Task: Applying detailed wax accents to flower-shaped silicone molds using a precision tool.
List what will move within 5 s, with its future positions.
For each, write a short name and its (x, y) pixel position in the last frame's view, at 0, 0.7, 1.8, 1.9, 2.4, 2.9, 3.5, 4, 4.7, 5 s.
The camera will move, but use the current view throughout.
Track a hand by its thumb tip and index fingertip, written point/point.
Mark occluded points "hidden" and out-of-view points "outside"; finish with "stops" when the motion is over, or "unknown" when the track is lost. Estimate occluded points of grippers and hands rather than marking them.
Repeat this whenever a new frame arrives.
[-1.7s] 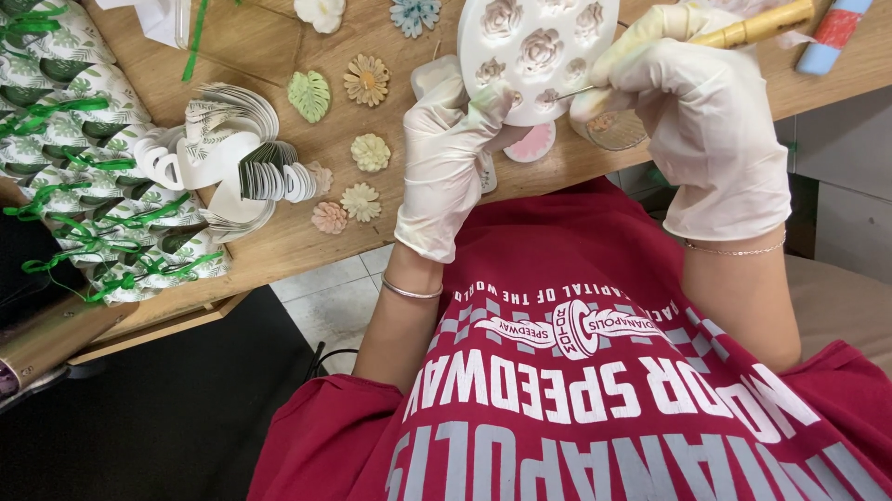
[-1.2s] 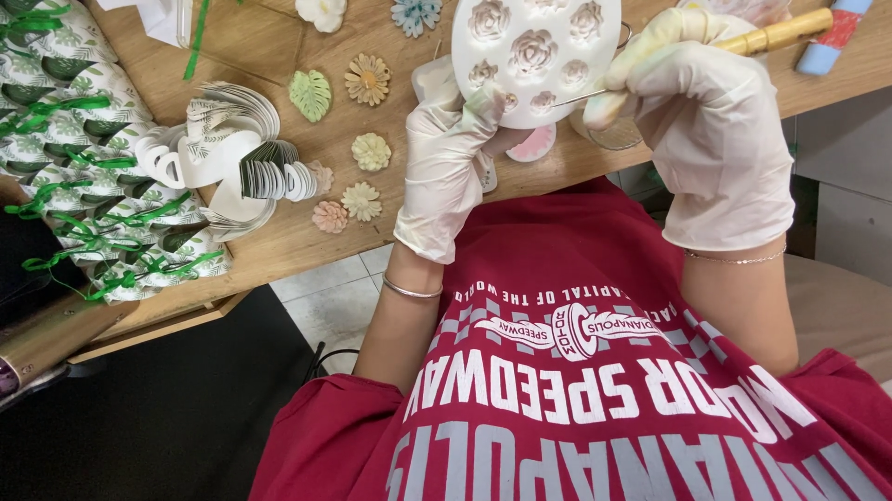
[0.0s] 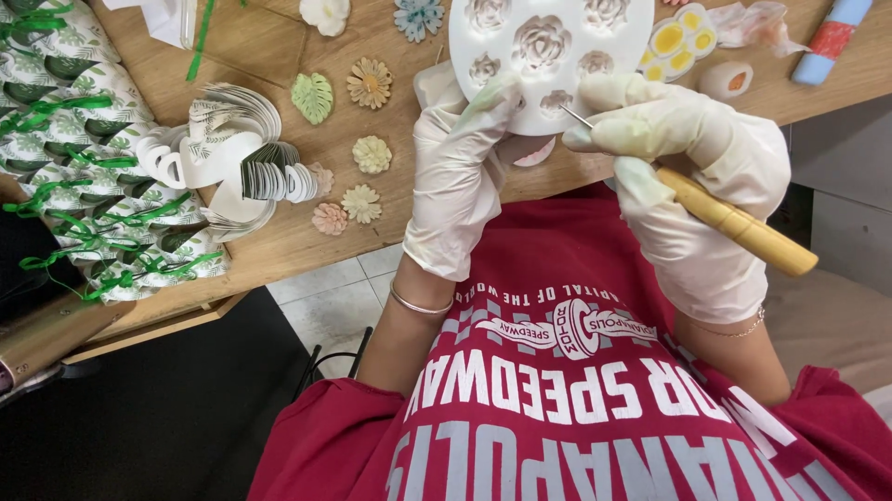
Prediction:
round white silicone rose mold: (545, 42) (540, 42) (543, 41) (543, 41) (551, 40) (553, 39) stops
wooden-handled needle tool: (704, 206) (682, 198) (689, 175) (695, 175) (707, 175) (693, 183) (683, 179) (662, 170) (654, 176) (661, 172)
left hand: (505, 96)/(519, 79) (497, 89)/(511, 70) (501, 91)/(521, 65) (501, 90)/(520, 67) (509, 95)/(523, 71) (524, 97)/(526, 72) (510, 100)/(514, 86) (516, 93)/(518, 70) (511, 105)/(515, 63) (516, 98)/(518, 57)
right hand: (622, 134)/(609, 130) (604, 129)/(587, 132) (605, 124)/(597, 109) (615, 122)/(601, 111) (624, 116)/(617, 113) (612, 115)/(604, 123) (605, 119)/(600, 117) (589, 116)/(586, 115) (582, 122)/(577, 120) (590, 123)/(584, 112)

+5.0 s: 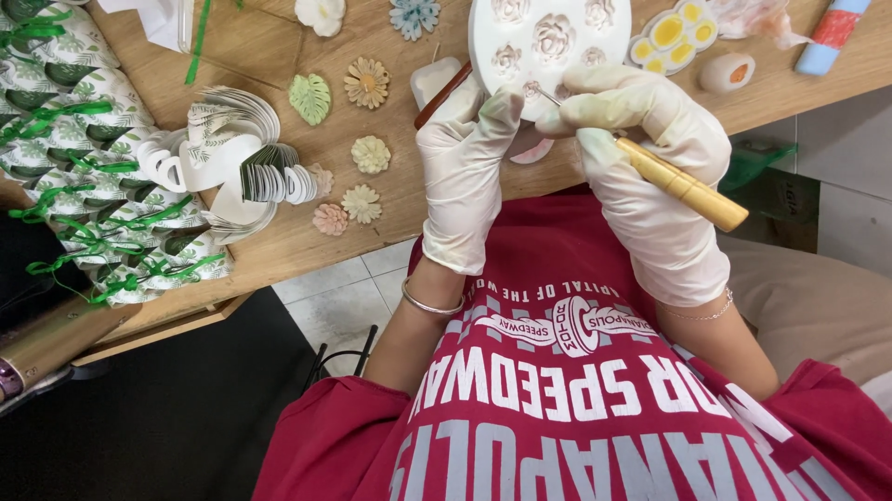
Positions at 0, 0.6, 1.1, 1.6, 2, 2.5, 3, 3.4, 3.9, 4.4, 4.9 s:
round white silicone rose mold: (552, 36) (563, 36) (565, 40) (567, 40) (594, 60) (636, 71) (603, 96) (638, 78) (599, 88) stops
wooden-handled needle tool: (655, 170) (655, 179) (654, 179) (651, 183) (750, 86) (794, 100) (715, 88) (835, 55) (785, 119) (783, 120) (764, 137)
left hand: (510, 98)/(512, 57) (516, 96)/(528, 73) (519, 96)/(530, 72) (515, 93)/(530, 69) (526, 96)/(554, 80) (573, 124)/(562, 92) (578, 145)/(574, 104) (573, 124)/(555, 84) (563, 129)/(550, 90) stops
right hand: (583, 122)/(577, 111) (582, 124)/(579, 117) (582, 123)/(575, 125) (579, 122)/(573, 124) (705, 29)/(705, 29) (690, 52)/(737, 61) (646, 62)/(636, 41) (733, 60)/(738, 43) (698, 108)/(670, 112) (690, 105)/(671, 117) (671, 106)/(653, 114)

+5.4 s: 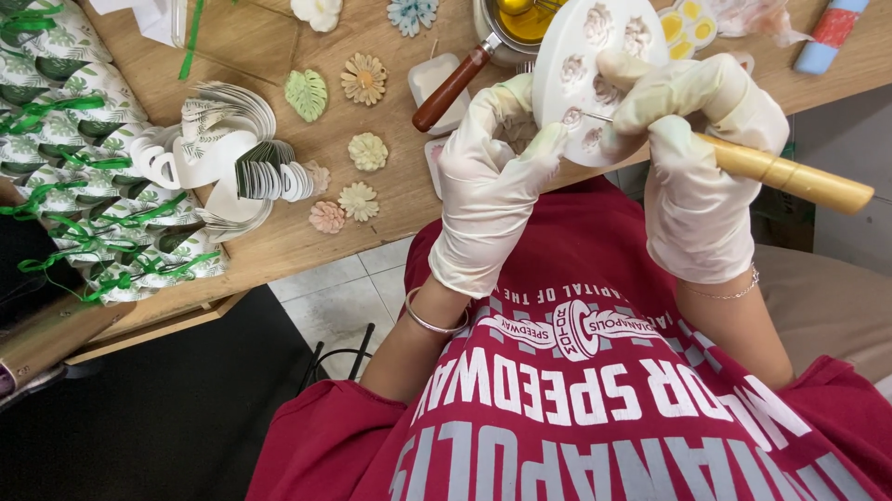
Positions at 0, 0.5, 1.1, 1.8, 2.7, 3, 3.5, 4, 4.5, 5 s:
round white silicone rose mold: (602, 81) (612, 81) (610, 81) (609, 81) (604, 80) (606, 78) (603, 76) (612, 79) (632, 98) (702, 9)
wooden-handled needle tool: (746, 161) (733, 185) (751, 176) (737, 187) (713, 189) (713, 194) (724, 188) (753, 183) (822, 140) outside
left hand: (562, 130)/(543, 92) (566, 138)/(546, 96) (562, 130)/(543, 85) (565, 141)/(547, 103) (554, 134)/(535, 90) (555, 133)/(537, 89) (564, 134)/(543, 96) (560, 134)/(542, 94) (556, 138)/(548, 94) (438, 28)/outside
right hand: (665, 114)/(643, 124) (662, 133)/(654, 134) (673, 132)/(656, 142) (660, 128)/(643, 142) (638, 125)/(627, 140) (637, 123)/(626, 144) (652, 121)/(635, 129) (671, 124)/(662, 124) (790, 54)/(766, 33) (732, 5)/outside

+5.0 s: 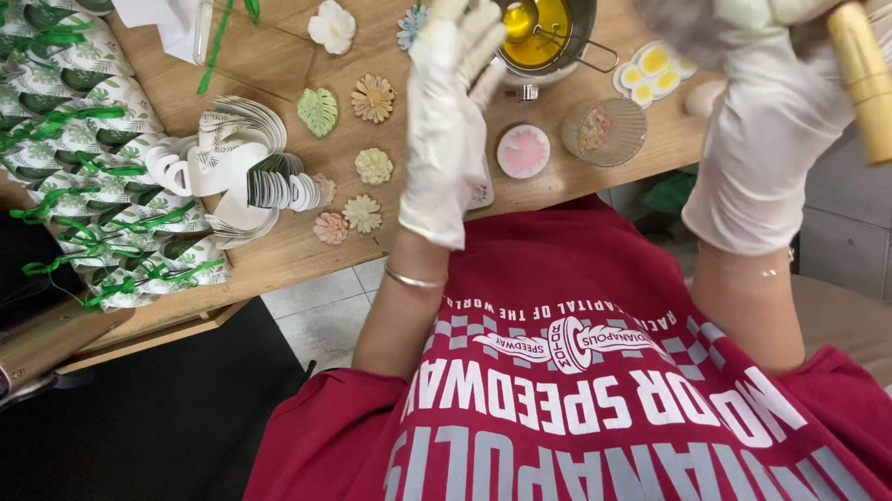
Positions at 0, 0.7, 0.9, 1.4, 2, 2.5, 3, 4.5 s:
round white silicone rose mold: (690, 28) outside (640, 5) (691, 57) (616, 225) (634, 199) (616, 183) (643, 76)
wooden-handled needle tool: (864, 70) (661, 111) (789, 70) outside (778, 222) (796, 230) (774, 152) (807, 104)
left hand: (450, 41)/outside outside outside (444, 12)/outside (529, 203)/(569, 185) (622, 161)/(622, 145) (573, 159)/(600, 147) (528, 46)/outside
right hand: (717, 25)/(761, 18) (653, 20)/(644, 35) (706, 52)/(729, 10) outside/(862, 28) (712, 177)/(678, 143) (722, 160)/(738, 187) (700, 110)/(680, 83) (735, 42)/(768, 67)

